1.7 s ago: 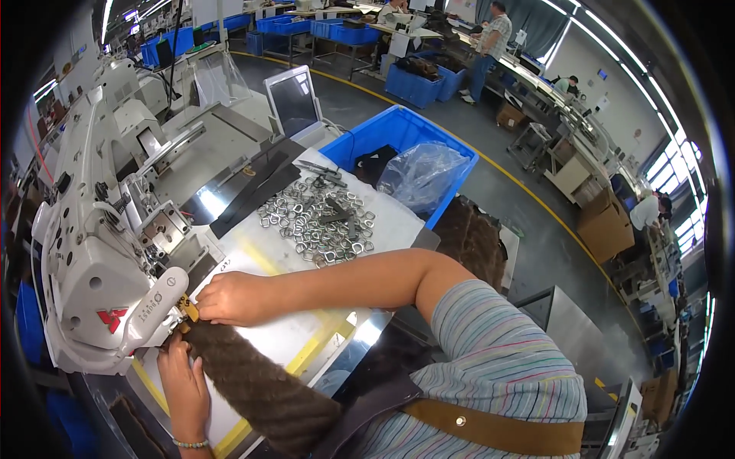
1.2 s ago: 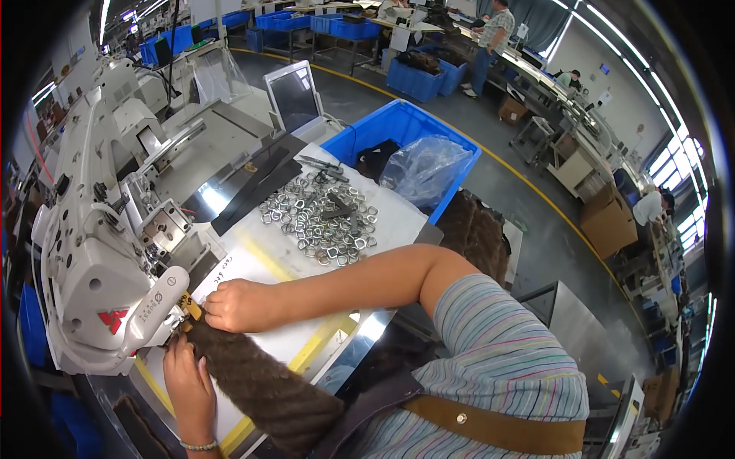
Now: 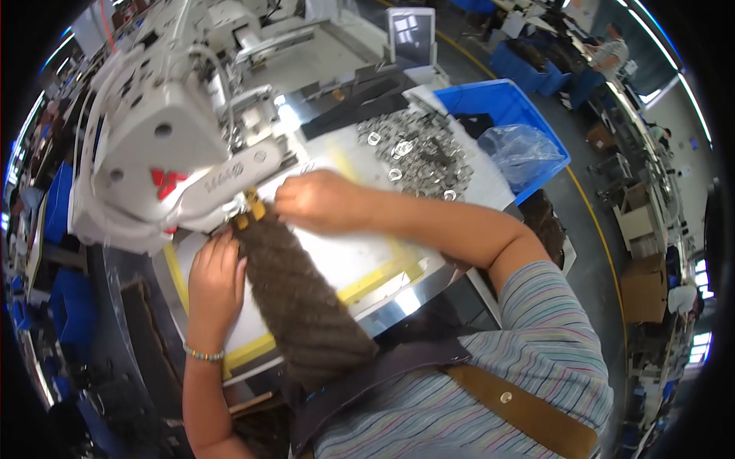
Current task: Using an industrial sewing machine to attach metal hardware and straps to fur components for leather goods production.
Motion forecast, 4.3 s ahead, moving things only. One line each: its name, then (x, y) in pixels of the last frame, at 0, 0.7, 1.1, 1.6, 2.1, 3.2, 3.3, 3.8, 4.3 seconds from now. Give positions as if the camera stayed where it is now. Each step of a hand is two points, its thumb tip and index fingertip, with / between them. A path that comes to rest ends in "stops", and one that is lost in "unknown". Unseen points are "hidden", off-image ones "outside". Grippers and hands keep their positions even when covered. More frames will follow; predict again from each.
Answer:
metal D-ring: hidden hidden hidden (454, 132) (443, 122) (266, 231) (265, 234) (261, 221) (261, 230)
left hand: (242, 263)/(235, 242) (245, 265)/(240, 252) (248, 266)/(243, 257) (251, 267)/(246, 258) (270, 261)/(278, 252) (258, 239)/(257, 237) (258, 240)/(258, 239) (263, 244)/(267, 235) (251, 246)/(259, 236)
right hand: (286, 220)/(285, 213) (405, 153)/(399, 147) (420, 154)/(414, 150) (434, 134)/(432, 125) (431, 130)/(430, 124) (269, 234)/(265, 230) (269, 233)/(267, 230) (268, 223)/(266, 219) (275, 235)/(261, 227)

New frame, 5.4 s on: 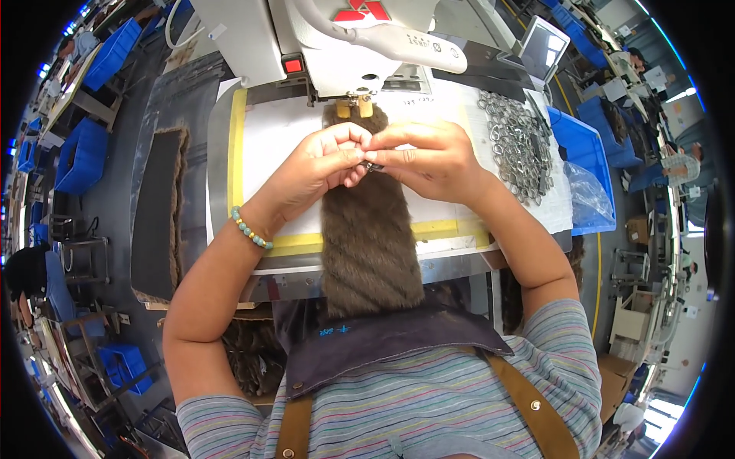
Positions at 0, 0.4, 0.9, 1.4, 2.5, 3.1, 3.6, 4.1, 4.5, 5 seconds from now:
metal D-ring: (374, 165) (366, 127) (355, 125) stops
short dark leather tab: (367, 164) (361, 119) (354, 114) stops
left hand: (364, 147)/(372, 148) (349, 142)/(351, 129) (350, 156)/(349, 142) unknown
right hand: (383, 166)/(371, 157) (379, 139)/(375, 133) (369, 134)/(367, 130) (368, 132)/(362, 127) (372, 131)/(362, 116) (374, 133)/(366, 120) (378, 135)/(368, 118) (379, 128)/(367, 114) (378, 134)/(368, 120) (375, 135)/(383, 126)

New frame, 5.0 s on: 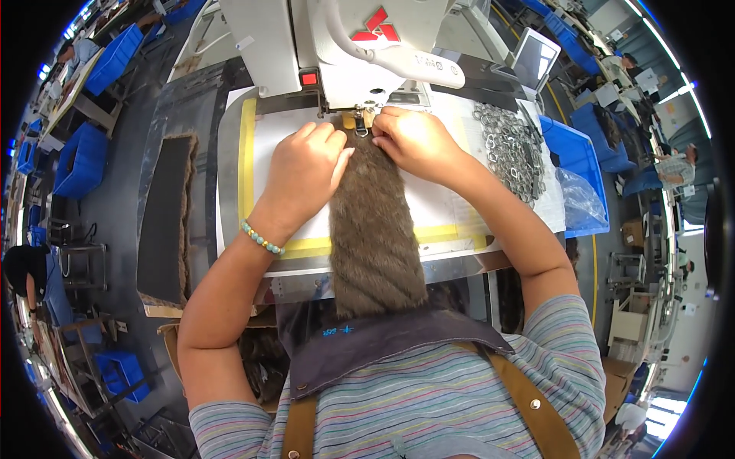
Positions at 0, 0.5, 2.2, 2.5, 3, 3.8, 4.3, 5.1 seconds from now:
brown fur panel: (373, 223) (372, 232) (514, 239) (628, 295) (568, 277) (535, 267) hidden hidden
metal D-ring: (362, 132) hidden hidden (643, 306) hidden hidden hidden hidden
clear plastic bag: (581, 199) (581, 199) (581, 199) (581, 199) (581, 199) (573, 196) (557, 188) (554, 195)
left hand: (348, 155)/(342, 144) (364, 151)/(368, 138) (384, 217)/(403, 156) (386, 221)/(417, 175) (370, 208)/(403, 184) (355, 208)/(381, 188) (345, 206)/(364, 182) (357, 201)/(370, 180)
right hand: (378, 145)/(385, 137) (406, 163)/(414, 156) (572, 196)/(569, 181) (677, 293)/(683, 274) (621, 256)/(621, 249) (570, 210)/(572, 210) (538, 186)/(543, 183) (526, 193)/(525, 189)

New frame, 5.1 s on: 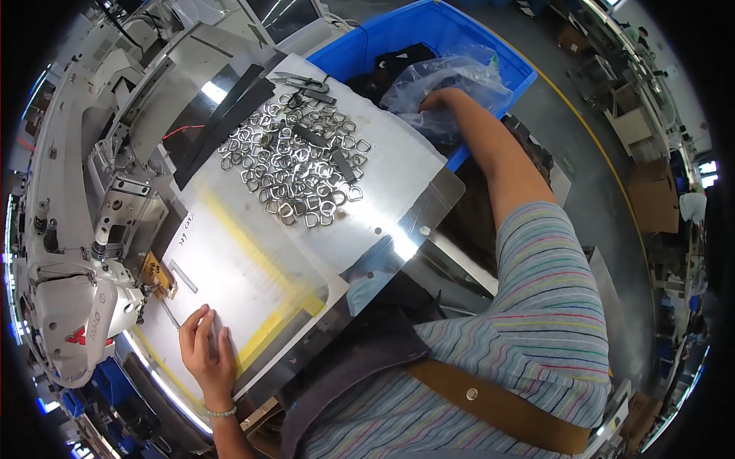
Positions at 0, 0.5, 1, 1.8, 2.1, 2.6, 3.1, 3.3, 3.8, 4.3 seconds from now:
clear plastic bag: (442, 90) (439, 93) (442, 90) (440, 93) (435, 92) (432, 84) (376, 159) stops
bunch of short dark leather tabs: hidden hidden hidden hidden hidden (454, 99) (366, 115) (319, 133) (301, 159) (301, 159)
left hand: (220, 330)/(211, 313) (222, 331)/(211, 313) (221, 331)/(210, 312) (222, 330)/(209, 312) (222, 330)/(209, 312) (224, 328)/(213, 308) (232, 330)/(219, 312) stops
right hand: (418, 109)/(417, 104) (402, 110)/(402, 108) (389, 117)/(390, 117) (392, 113)/(393, 117) (394, 98)/(393, 104) (432, 83)/(430, 87) (336, 108)/(340, 111) (285, 147)/(287, 126) (315, 99)/(307, 98) (314, 64)/(308, 61)

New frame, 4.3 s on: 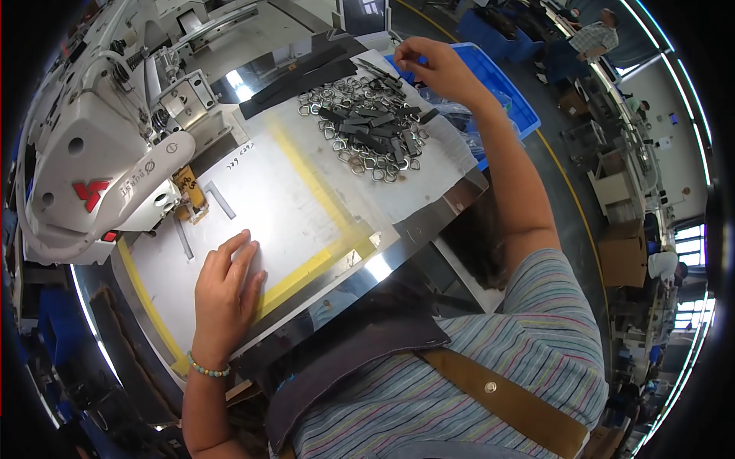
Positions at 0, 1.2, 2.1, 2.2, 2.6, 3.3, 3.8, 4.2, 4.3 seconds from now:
bundle of long black strips: (300, 80) (300, 80) (300, 80) (300, 80) (300, 80) (289, 81) (303, 70) (307, 75) (310, 68)
left hand: (258, 274)/(256, 244) (258, 277)/(256, 244) (263, 276)/(257, 245) (264, 276)/(258, 245) (267, 276)/(259, 244) (285, 151)/(280, 125) (285, 92)/(270, 76) (291, 97)/(283, 91) (290, 93)/(286, 83)
right hand: (403, 63)/(398, 59) (429, 106)/(427, 101) (338, 87)/(331, 83) (329, 90)/(321, 88) (339, 92)/(327, 95) (319, 83)/(313, 69) (318, 69)/(315, 60) (341, 64)/(334, 55) (341, 59)/(334, 50)

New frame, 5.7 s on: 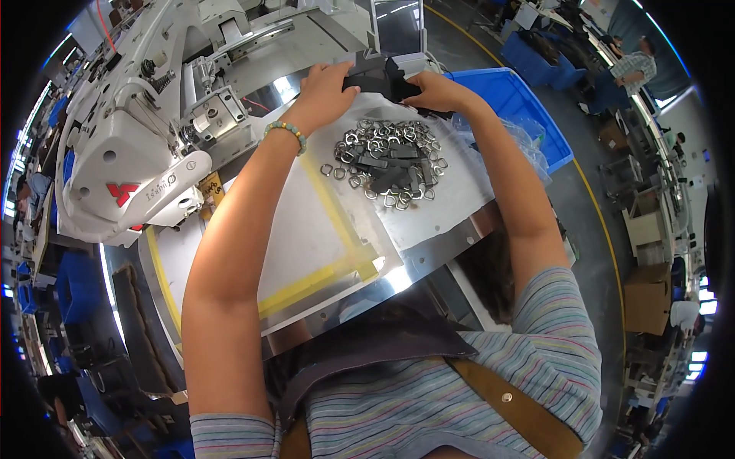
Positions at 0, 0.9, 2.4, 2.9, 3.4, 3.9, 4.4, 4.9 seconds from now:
bundle of long black strips: (377, 78) (404, 68) (408, 62) (335, 108) (377, 99) (360, 117) (364, 105) (331, 128)
left hand: (355, 88)/(349, 70) (359, 127)/(358, 117) (303, 34)/(301, 37) (298, 5)/(304, 3) (356, 99)/(354, 81) (351, 138)/(322, 121) (337, 112)/(342, 96) (308, 150)/(319, 134)
right hand: (403, 102)/(407, 90) (414, 94)/(412, 81) (421, 67)/(424, 73) (357, 95)/(338, 89) (419, 93)/(401, 79) (390, 108)/(376, 90) (393, 94)/(385, 82) (368, 118)/(361, 111)

